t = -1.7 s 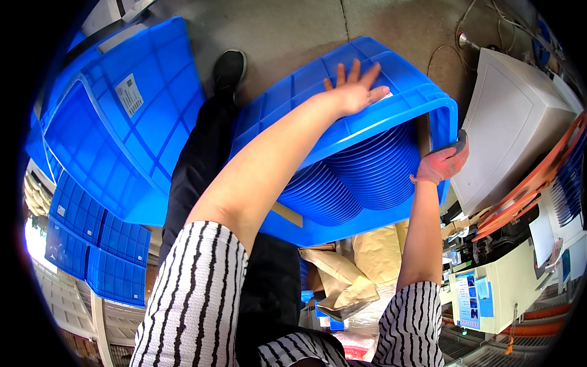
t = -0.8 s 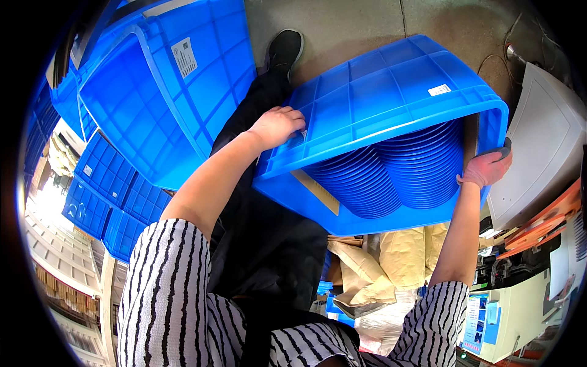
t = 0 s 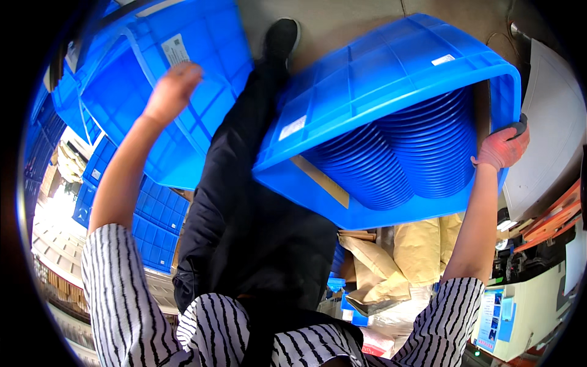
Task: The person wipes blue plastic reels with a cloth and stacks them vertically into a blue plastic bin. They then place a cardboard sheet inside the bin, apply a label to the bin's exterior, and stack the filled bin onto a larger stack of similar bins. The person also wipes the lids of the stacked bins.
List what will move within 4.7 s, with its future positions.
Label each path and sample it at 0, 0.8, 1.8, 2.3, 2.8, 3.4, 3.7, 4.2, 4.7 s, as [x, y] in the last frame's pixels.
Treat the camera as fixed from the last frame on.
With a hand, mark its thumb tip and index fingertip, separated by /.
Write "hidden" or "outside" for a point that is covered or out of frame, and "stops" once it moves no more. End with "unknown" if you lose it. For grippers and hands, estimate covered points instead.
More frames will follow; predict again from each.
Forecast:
blue plastic bin filled with reels: [394, 128] [394, 122] [393, 160] stops
left hand: [206, 88]/[209, 80] [299, 14]/[292, 25] [397, 286]/[403, 290] [377, 319]/[394, 321] [329, 334]/[340, 337] [387, 325]/[398, 322] [380, 323]/[390, 320] [316, 303]/[319, 297] [280, 212]/[283, 201]
right hand: [515, 127]/[525, 119] [511, 106]/[528, 108] [406, 283]/[420, 283] [386, 304]/[399, 302] [391, 307]/[402, 303] [437, 299]/[439, 301] [435, 304]/[437, 296] [385, 276]/[395, 261] [402, 259]/[412, 243]

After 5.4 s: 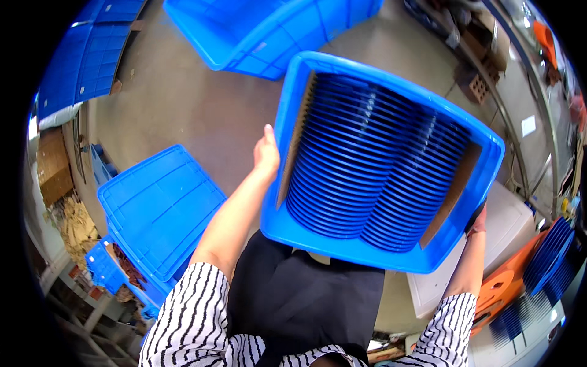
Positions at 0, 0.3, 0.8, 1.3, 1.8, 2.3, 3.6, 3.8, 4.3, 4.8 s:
blue plastic bin filled with reels: [378, 163] [352, 193] [242, 274] [78, 248] hidden hidden hidden hidden hidden hidden
left hand: [267, 126]/[278, 136] [250, 145]/[260, 147] [159, 280]/[168, 274] [105, 273]/[107, 260] [42, 185]/[46, 172] unknown
right hand: [481, 193]/[468, 186] [470, 232]/[459, 219] [457, 289]/[444, 260] unknown

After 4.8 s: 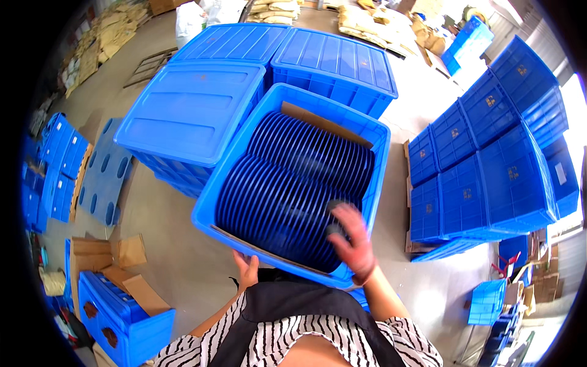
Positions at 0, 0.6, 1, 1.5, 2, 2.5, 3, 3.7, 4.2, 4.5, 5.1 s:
blue plastic bin filled with reels: [295, 183] [294, 185] [311, 190] [337, 175] [325, 148] [319, 152] [320, 148] [332, 141] stops
left hand: [252, 254]/[233, 242] [262, 257]/[241, 245] [257, 246]/[240, 230] [264, 174]/[253, 153] [259, 160]/[249, 137] [258, 170]/[230, 165] [244, 163]/[222, 148] [236, 163]/[226, 142] [268, 136]/[271, 119] [317, 158]/[323, 140] [342, 245]/[352, 243]
right hand: [331, 234]/[336, 212] [374, 171]/[373, 164] [389, 202]/[392, 191] [399, 216]/[404, 212] [427, 201]/[420, 197] [408, 169]/[404, 166] [400, 162]/[397, 157] [410, 191]/[416, 186] [299, 356]/[295, 356] [316, 328]/[320, 327] [321, 337]/[320, 337]

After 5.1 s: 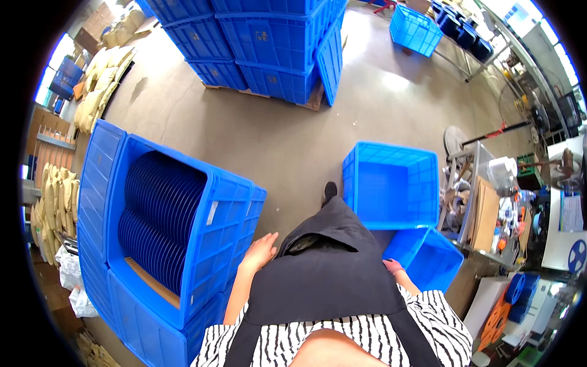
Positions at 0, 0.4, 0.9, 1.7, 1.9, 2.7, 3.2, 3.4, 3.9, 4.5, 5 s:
blue bin lid with yellow characters: [330, 62] [330, 62] [330, 61] [338, 60] [335, 62] [382, 118] [325, 137] [340, 117] [193, 161] [169, 244] [152, 256]
left hand: [273, 248]/[274, 233] [281, 198]/[277, 187] [313, 146]/[306, 141] [324, 144]/[315, 140] [322, 136]/[315, 132] [306, 173]/[303, 163] [265, 182]/[266, 173] [288, 199]/[275, 184] [198, 270]/[190, 267] [201, 312]/[208, 323] [200, 317]/[207, 330]
right hand: [380, 262]/[381, 258] [365, 133]/[366, 128] [316, 59]/[319, 62] [338, 66]/[342, 68] [340, 65]/[348, 63] [418, 128]/[417, 127] [428, 178]/[421, 176] [448, 169]/[443, 167] [344, 120]/[334, 116] [212, 179]/[203, 166] [216, 174]/[204, 159]

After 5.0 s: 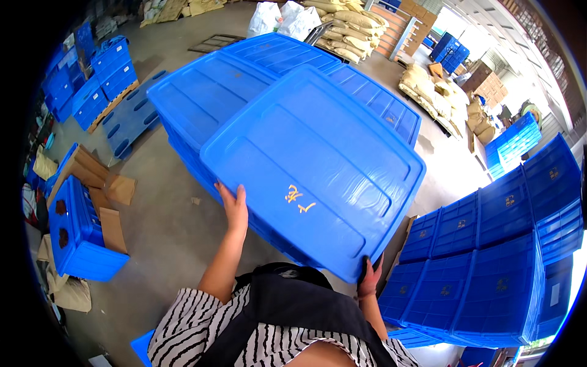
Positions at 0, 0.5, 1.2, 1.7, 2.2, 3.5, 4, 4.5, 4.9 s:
blue bin lid with yellow characters: [314, 165] [312, 172] [311, 168] [288, 165] stops
brown wiping cloth: [63, 238] [63, 238] [63, 238] [63, 238] [63, 238] [63, 238] [58, 232] [73, 212] [93, 171]
left hand: [239, 188]/[220, 181] [247, 181]/[227, 178] [234, 160]/[207, 153] [234, 159]/[213, 145] [220, 354]/[222, 358] [93, 283]/[93, 283] [60, 228]/[61, 235] [76, 216]/[76, 214] [90, 167]/[97, 159]
right hand: [367, 260]/[379, 248] [366, 246]/[379, 236] [399, 199]/[421, 191] [370, 161]/[384, 154] [261, 104]/[260, 90] [120, 230]/[124, 227] [136, 267]/[143, 265] [147, 303]/[153, 302] [168, 308]/[173, 306]

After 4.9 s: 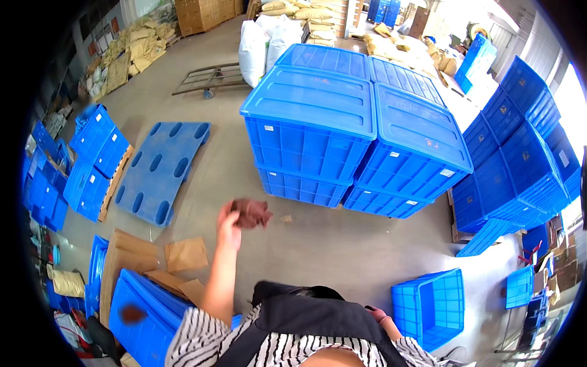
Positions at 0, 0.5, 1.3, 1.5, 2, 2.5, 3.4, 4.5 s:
brown wiping cloth: [250, 213] [326, 70] [389, 99] [390, 88] [435, 104] [440, 105] [351, 75] [382, 66]
left hand: [236, 213]/[236, 200] [323, 65]/[319, 55] [396, 105]/[397, 98] [397, 92]/[396, 86] [444, 108]/[443, 102] [445, 109]/[447, 104] [354, 83]/[356, 78] [392, 67]/[393, 63]
right hand: [363, 312]/[362, 308] [391, 235]/[393, 232] [439, 159]/[443, 151] [438, 159]/[442, 152] [463, 165]/[466, 159] [465, 161]/[467, 159] [469, 163]/[472, 163] [469, 164]/[472, 161]

